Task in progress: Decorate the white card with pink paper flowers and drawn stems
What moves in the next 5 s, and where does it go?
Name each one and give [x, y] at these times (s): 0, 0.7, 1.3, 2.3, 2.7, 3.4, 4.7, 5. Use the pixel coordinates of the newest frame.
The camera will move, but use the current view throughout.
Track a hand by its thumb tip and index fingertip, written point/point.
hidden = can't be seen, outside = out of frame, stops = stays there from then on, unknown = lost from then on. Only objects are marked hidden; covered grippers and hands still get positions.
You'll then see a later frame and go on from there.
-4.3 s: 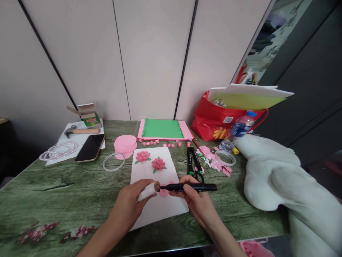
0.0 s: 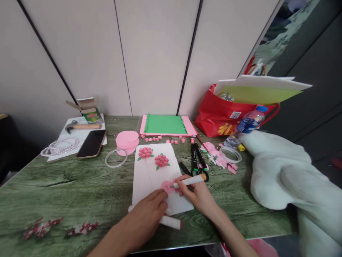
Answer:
white marker with orange end: [190, 181] [209, 189] [202, 197] [217, 212] [203, 188] [206, 155] [178, 162] [193, 152]
white marker with brown end: [158, 218] [159, 217] [153, 208] [158, 202] [173, 184] [196, 156] [201, 156] [201, 156]
white marker cap: hidden hidden [158, 197] [186, 200] [206, 166] [211, 143] [164, 172] [140, 169]
left hand: [155, 214]/[169, 209] [152, 217]/[171, 211] [155, 203]/[163, 198] [164, 207]/[163, 185] [183, 178]/[177, 179] [203, 149]/[201, 150] [161, 178]/[153, 187] [141, 169]/[141, 179]
right hand: [177, 182]/[175, 186] [196, 185]/[192, 184] [193, 193]/[187, 193] [198, 203]/[192, 199] [198, 191]/[195, 191] [202, 158]/[199, 155] [173, 152]/[169, 165] [188, 148]/[183, 149]

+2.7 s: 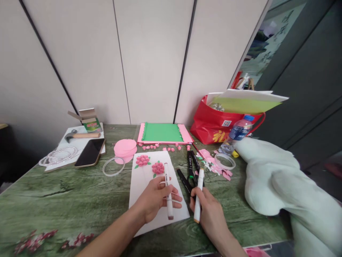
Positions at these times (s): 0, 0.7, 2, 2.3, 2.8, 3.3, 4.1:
white marker with orange end: [199, 196] [202, 163] [173, 169] [188, 159] [182, 189] [189, 182] [168, 161]
white marker with brown end: [168, 191] [192, 164] [197, 164] stops
white marker cap: [201, 173] [206, 151] [160, 179] [137, 177] [147, 187] [145, 178] [135, 177]
left hand: [178, 185]/[173, 186] [198, 157]/[197, 158] [158, 185]/[149, 195] [139, 176]/[138, 186] [157, 189]/[155, 191] [151, 181]/[151, 180] [139, 181]/[139, 179]
right hand: [195, 199]/[192, 199] [198, 165]/[195, 163] [168, 160]/[165, 173] [183, 156]/[178, 157] [175, 200]/[175, 192] [187, 176]/[176, 176] [166, 156]/[163, 160]

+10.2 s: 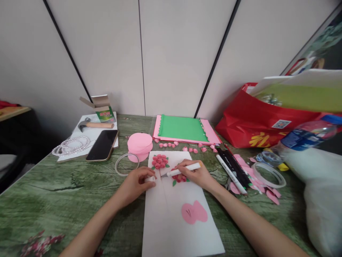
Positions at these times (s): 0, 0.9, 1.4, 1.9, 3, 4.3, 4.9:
white marker with orange end: [182, 171] [182, 169] [181, 168] [183, 171] [187, 180] [186, 180] [188, 187]
right hand: [178, 167]/[174, 172] [179, 166]/[176, 169] [178, 167]/[174, 168] [180, 166]/[177, 172] [184, 177]/[182, 179] [184, 178]/[181, 179] [184, 183]/[184, 187]

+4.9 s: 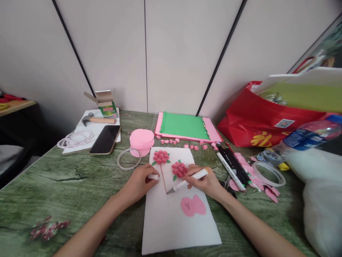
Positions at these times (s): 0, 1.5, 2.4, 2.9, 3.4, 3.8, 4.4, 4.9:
white marker with orange end: [188, 181] [187, 176] [188, 181] [192, 186] [193, 193] [193, 191] [195, 198] [196, 199]
right hand: [184, 177]/[184, 182] [185, 174]/[183, 177] [185, 177]/[186, 187] [190, 182]/[187, 184] [190, 188]/[190, 195] [191, 188]/[188, 188] [192, 194]/[191, 198] [194, 195]/[192, 197]

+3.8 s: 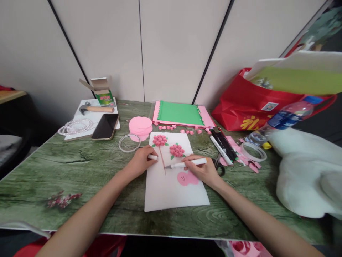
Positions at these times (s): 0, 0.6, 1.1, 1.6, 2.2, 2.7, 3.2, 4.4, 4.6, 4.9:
white marker with orange end: [186, 164] [189, 169] [190, 170] [186, 161] [188, 166] [190, 173] [190, 170] [191, 175] stops
right hand: [185, 162]/[183, 163] [186, 166]/[185, 170] [187, 166]/[186, 170] [185, 160]/[183, 161] [186, 165]/[185, 166] [187, 169]/[186, 172] [188, 169]/[186, 171] [189, 174]/[185, 176] stops

